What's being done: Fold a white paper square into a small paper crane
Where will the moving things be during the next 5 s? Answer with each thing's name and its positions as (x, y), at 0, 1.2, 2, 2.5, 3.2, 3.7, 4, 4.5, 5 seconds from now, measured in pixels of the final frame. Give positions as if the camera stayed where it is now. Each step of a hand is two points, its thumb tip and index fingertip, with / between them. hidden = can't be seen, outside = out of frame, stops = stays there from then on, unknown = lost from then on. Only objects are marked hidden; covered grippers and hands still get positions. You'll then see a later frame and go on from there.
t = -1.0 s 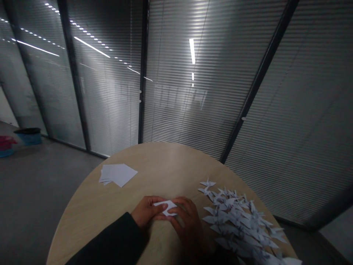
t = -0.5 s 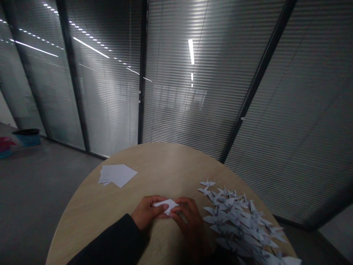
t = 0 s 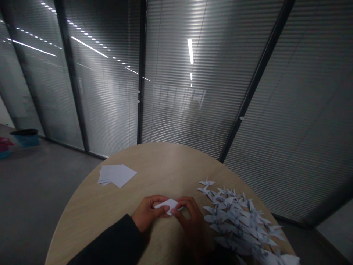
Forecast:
left hand: (172, 209)/(171, 203) (174, 207)/(172, 205) (175, 215)/(174, 204) (174, 212)/(172, 202) (173, 211)/(170, 200) (173, 210)/(169, 198) (173, 210)/(169, 197) (171, 209)/(167, 195) (169, 208)/(167, 196)
right hand: (175, 207)/(177, 209) (177, 207)/(177, 209) (177, 207)/(178, 210) (177, 208)/(178, 212) (174, 208)/(179, 202) (174, 208)/(178, 201) (174, 207)/(179, 202) (174, 208)/(176, 202) (175, 207)/(175, 202)

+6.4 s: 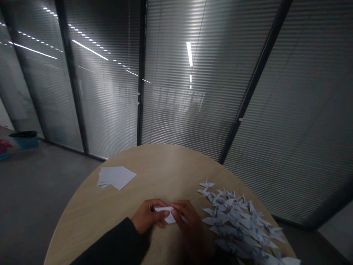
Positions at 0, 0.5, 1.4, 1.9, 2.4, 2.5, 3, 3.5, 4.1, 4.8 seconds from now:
left hand: (172, 211)/(167, 212) (172, 213)/(168, 212) (173, 216)/(172, 218) (171, 212)/(171, 213) (167, 205)/(169, 209) (167, 204)/(169, 209) (170, 206)/(170, 208) (170, 207)/(171, 208) (170, 208)/(170, 207) (172, 210)/(169, 210)
right hand: (174, 209)/(169, 205) (174, 210)/(168, 206) (175, 211)/(170, 212) (175, 212)/(168, 212) (176, 216)/(165, 207) (176, 217)/(165, 207) (178, 204)/(176, 202) (175, 207)/(174, 213) (174, 209)/(173, 214) (174, 212)/(172, 215)

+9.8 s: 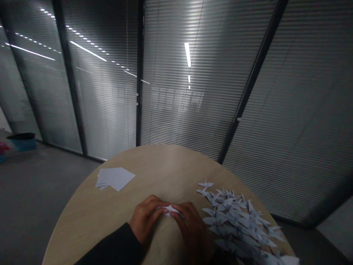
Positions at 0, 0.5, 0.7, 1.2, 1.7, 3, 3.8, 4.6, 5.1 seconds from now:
left hand: (167, 209)/(171, 206) (165, 209)/(171, 209) (165, 209)/(170, 211) (166, 211)/(170, 215) (166, 208)/(167, 210) (164, 206)/(165, 211) (171, 224)/(176, 205) (167, 213)/(174, 209) (172, 217)/(172, 212)
right hand: (176, 211)/(170, 210) (176, 211)/(170, 212) (176, 211)/(170, 212) (177, 213)/(169, 216) (177, 210)/(171, 215) (181, 211)/(175, 212) (178, 209)/(176, 215) (177, 205)/(172, 212) (173, 211)/(171, 207)

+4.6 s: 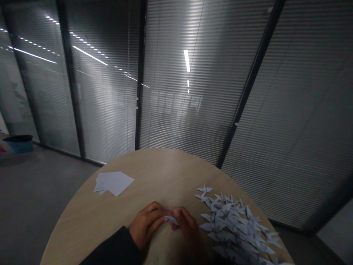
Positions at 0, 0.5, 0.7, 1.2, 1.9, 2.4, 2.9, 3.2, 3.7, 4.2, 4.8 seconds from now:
left hand: (166, 218)/(173, 214) (171, 222)/(171, 217) (171, 231)/(171, 216) (172, 225)/(170, 223) (169, 219)/(171, 225) (165, 213)/(167, 221) (167, 214)/(169, 214) (166, 215)/(168, 211) (165, 213)/(168, 215) (166, 213)/(168, 218) (166, 214)/(168, 214)
right hand: (175, 210)/(171, 217) (172, 216)/(170, 212) (173, 216)/(171, 212) (172, 219)/(167, 217) (173, 218)/(166, 219) (175, 223)/(164, 218) (174, 215)/(170, 211) (173, 216)/(169, 216) (175, 217)/(168, 217) (174, 216)/(169, 219) (174, 216)/(171, 220)

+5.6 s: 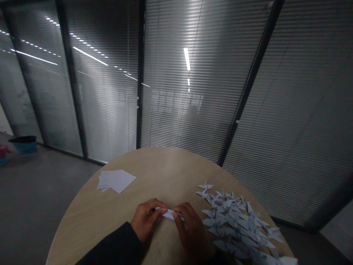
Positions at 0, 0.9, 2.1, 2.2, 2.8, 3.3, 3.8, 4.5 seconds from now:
partly folded white paper: (169, 214) (169, 217) (170, 213) (169, 213) (167, 210) (165, 208) (166, 209) (170, 219)
left hand: (166, 207)/(168, 212) (168, 211)/(169, 216) (165, 207)/(166, 210) (165, 207)/(165, 208) (169, 213)/(167, 205) (169, 214)/(166, 193) (170, 212)/(165, 188) (168, 221)/(171, 203)
right hand: (177, 211)/(172, 216) (175, 213)/(169, 218) (179, 211)/(174, 214) (179, 211)/(174, 215) (177, 209)/(175, 215) (177, 211)/(174, 215) (173, 215)/(170, 219) (170, 219)/(172, 219)

